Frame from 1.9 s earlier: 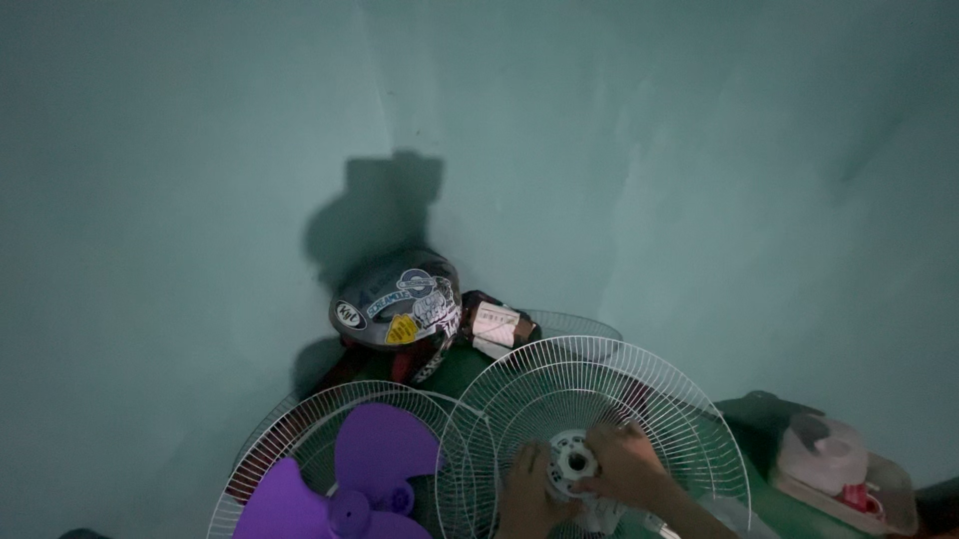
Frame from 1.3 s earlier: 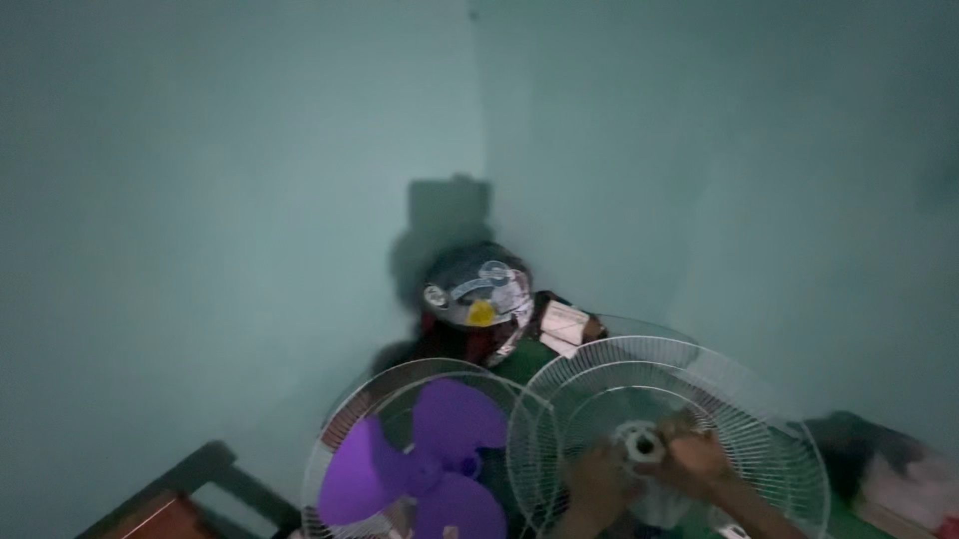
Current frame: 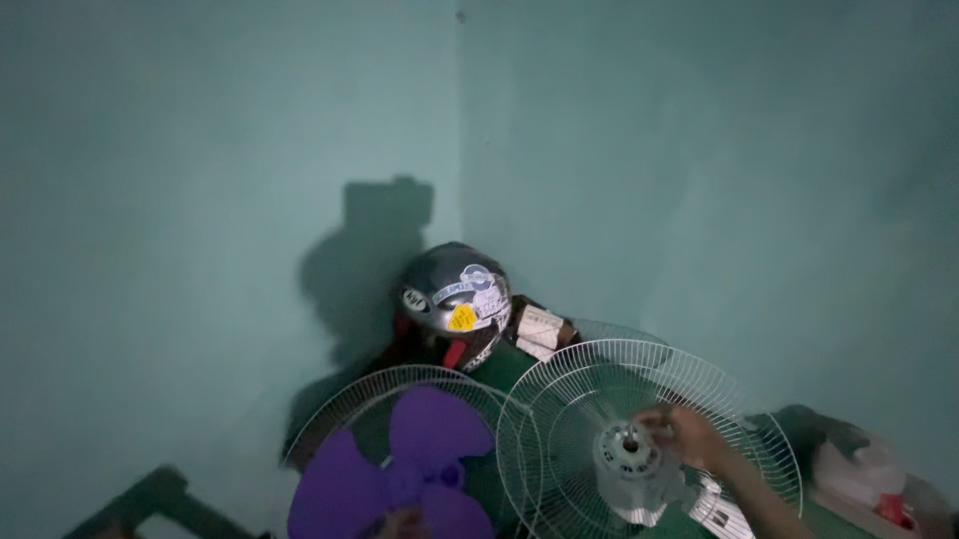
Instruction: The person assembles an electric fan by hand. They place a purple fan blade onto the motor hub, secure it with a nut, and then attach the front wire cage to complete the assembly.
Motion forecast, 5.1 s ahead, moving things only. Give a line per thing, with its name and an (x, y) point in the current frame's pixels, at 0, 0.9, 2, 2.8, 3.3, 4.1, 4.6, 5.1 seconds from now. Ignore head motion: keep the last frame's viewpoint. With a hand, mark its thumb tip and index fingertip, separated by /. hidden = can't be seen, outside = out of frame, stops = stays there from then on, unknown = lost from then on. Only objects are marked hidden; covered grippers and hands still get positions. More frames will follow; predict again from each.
purple three-blade fan propeller: (403, 484) (388, 491) (391, 491) (387, 473) (458, 359) (647, 374) (664, 389) (651, 398)
left hand: (436, 507)/(420, 493) (458, 498)/(452, 476) (427, 512)/(412, 494) (408, 499)/(386, 483) (422, 379)/(374, 353) (593, 356)/(601, 346) (546, 373)/(580, 365) (528, 378)/(570, 379)
right hand: (648, 444)/(635, 420) (621, 457)/(619, 448) (461, 508)/(467, 490) (462, 445)/(466, 434) (584, 344)/(557, 336) (781, 377)/(745, 374) (772, 389)/(754, 389) (747, 395)/(730, 394)

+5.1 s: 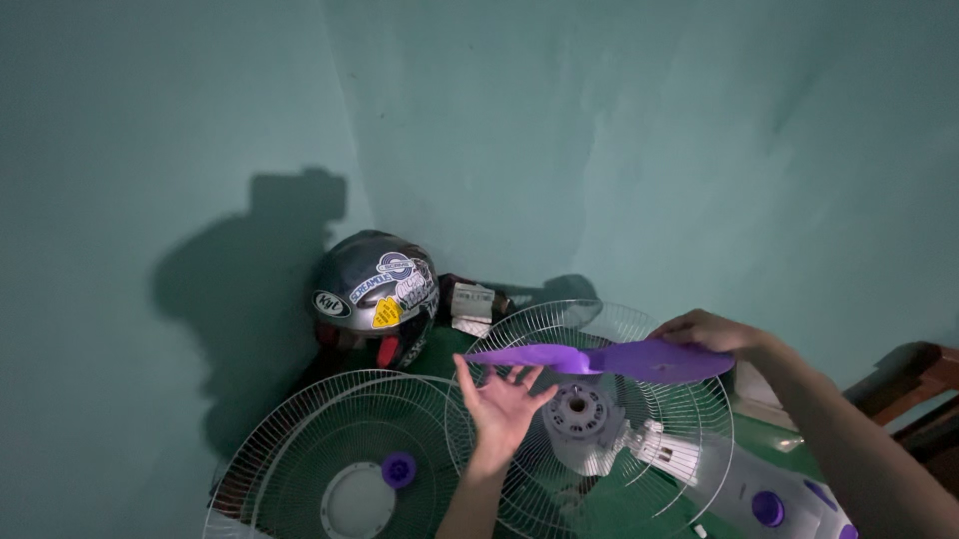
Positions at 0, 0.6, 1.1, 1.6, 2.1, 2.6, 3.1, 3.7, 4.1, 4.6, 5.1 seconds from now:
purple three-blade fan propeller: (578, 361) (582, 360) (577, 375) (578, 382) (575, 385) (575, 388) (572, 390) (574, 391) (571, 392) (573, 387) (583, 374)
left hand: (458, 365)/(502, 356) (477, 384)/(509, 368) (490, 425)/(501, 410) (482, 437)/(488, 426) (463, 445)/(479, 427) (556, 418)/(556, 410) (582, 442)/(577, 419) (581, 453)/(584, 430) (592, 497)/(592, 478) (559, 375)/(552, 376) (570, 366)/(560, 379)
right hand: (666, 338)/(652, 340) (670, 333)/(651, 327) (661, 346)/(644, 341) (664, 351)/(647, 348) (660, 353)/(643, 348) (656, 354)/(643, 351) (659, 360)/(645, 354) (661, 359)/(643, 356) (657, 360)/(642, 357) (660, 362)/(645, 354) (637, 361)/(633, 357)

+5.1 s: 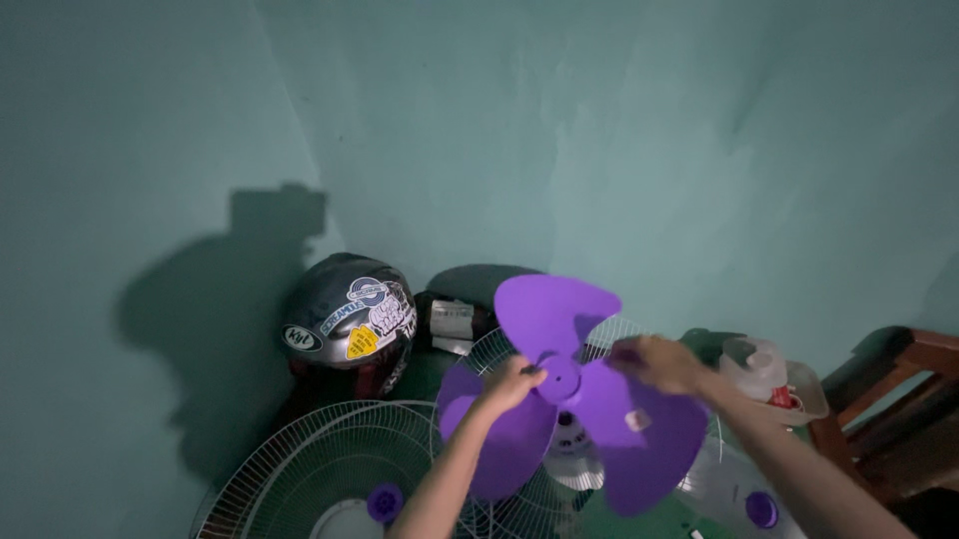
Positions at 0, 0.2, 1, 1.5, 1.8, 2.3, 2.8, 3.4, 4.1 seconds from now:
purple three-blade fan propeller: (557, 379) (566, 360) (560, 390) (562, 393) (567, 382) (562, 392) (564, 383) (565, 399) (580, 369)
left hand: (545, 370)/(536, 383) (551, 352)/(544, 366) (549, 377)/(544, 387) (549, 378)/(544, 386) (554, 371)/(549, 380) (548, 380)/(543, 394) (550, 369)/(552, 381) (559, 388)/(553, 399) (467, 423)/(463, 410)
right hand: (610, 363)/(606, 358) (621, 344)/(623, 342) (617, 384)/(616, 382) (619, 384)/(618, 380) (623, 368)/(618, 361) (612, 386)/(611, 380) (588, 377)/(589, 375) (591, 395)/(585, 377) (611, 373)/(601, 353)

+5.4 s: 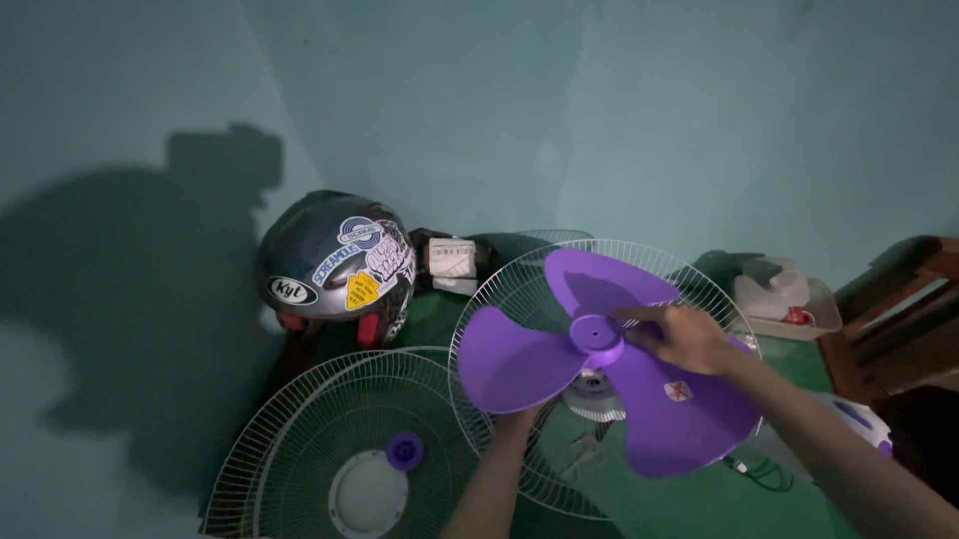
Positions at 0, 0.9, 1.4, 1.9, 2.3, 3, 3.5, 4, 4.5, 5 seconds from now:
purple three-blade fan propeller: (595, 337) (595, 332) (588, 330) (586, 347) (584, 346) (580, 342) (576, 325) (562, 308) (592, 332) (593, 342)
left hand: (554, 346)/(550, 336) (580, 330)/(576, 342) (576, 326)/(563, 326) (570, 341)/(560, 352) (567, 341)/(558, 349) (563, 338)/(551, 341) (558, 318)/(551, 325) (539, 308)/(534, 316) (578, 348)/(586, 361) (573, 362)/(576, 378)
right hand: (629, 335)/(617, 314) (627, 324)/(610, 311) (619, 323)/(604, 307) (614, 337)/(599, 328) (614, 338)/(597, 326) (615, 336)/(600, 318) (634, 353)/(635, 320) (750, 279)/(742, 263) (653, 367)/(627, 340) (640, 356)/(620, 339)

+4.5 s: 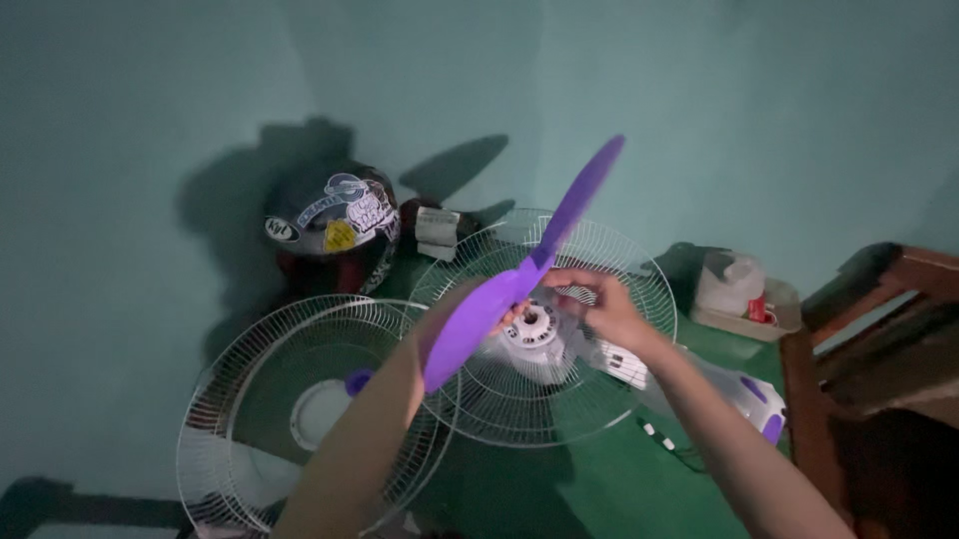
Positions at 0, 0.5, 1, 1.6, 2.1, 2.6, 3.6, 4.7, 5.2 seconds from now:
purple three-blade fan propeller: (524, 279) (520, 284) (521, 279) (506, 282) (520, 299) (525, 308) (520, 299) (523, 304) (527, 305)
left hand: (509, 290)/(518, 305) (499, 297)/(505, 316) (494, 278)/(502, 284) (489, 287)/(490, 297) (505, 303)/(498, 322) (506, 311)/(499, 323) (505, 305)/(501, 309) stops
right hand: (565, 306)/(545, 281) (566, 304)/(550, 288) (607, 249)/(588, 254) (629, 209)/(623, 175) (518, 286)/(527, 259) (524, 302)/(536, 282) (520, 292)/(535, 276) (525, 286)/(543, 284) (524, 287)/(532, 279)

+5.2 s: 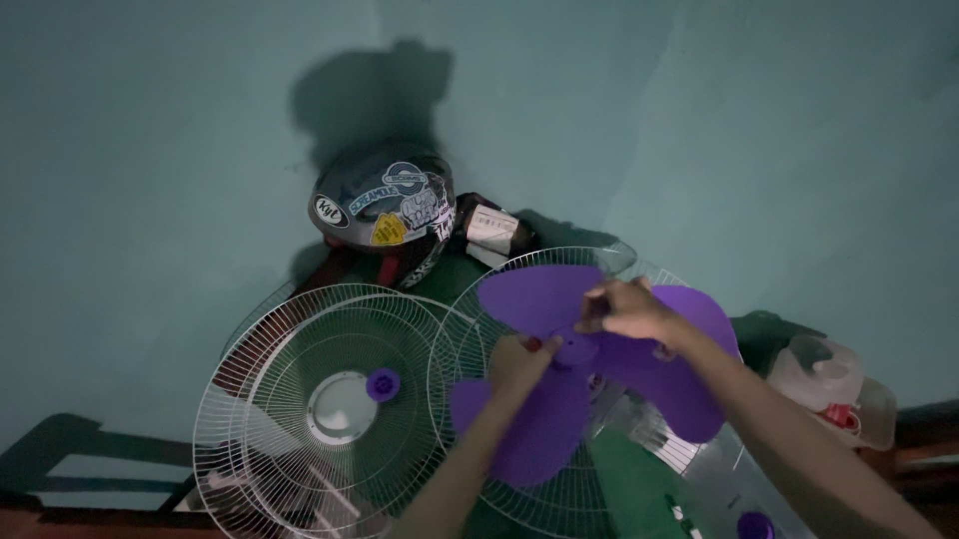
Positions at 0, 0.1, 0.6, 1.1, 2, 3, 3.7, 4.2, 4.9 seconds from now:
left hand: (558, 342)/(543, 349) (558, 341)/(546, 347) (555, 339)/(546, 338) (554, 335)/(545, 335) (550, 330)/(536, 335) (554, 323)/(542, 321) (550, 328)/(540, 337) (551, 334)/(535, 338) (554, 331)/(549, 328)

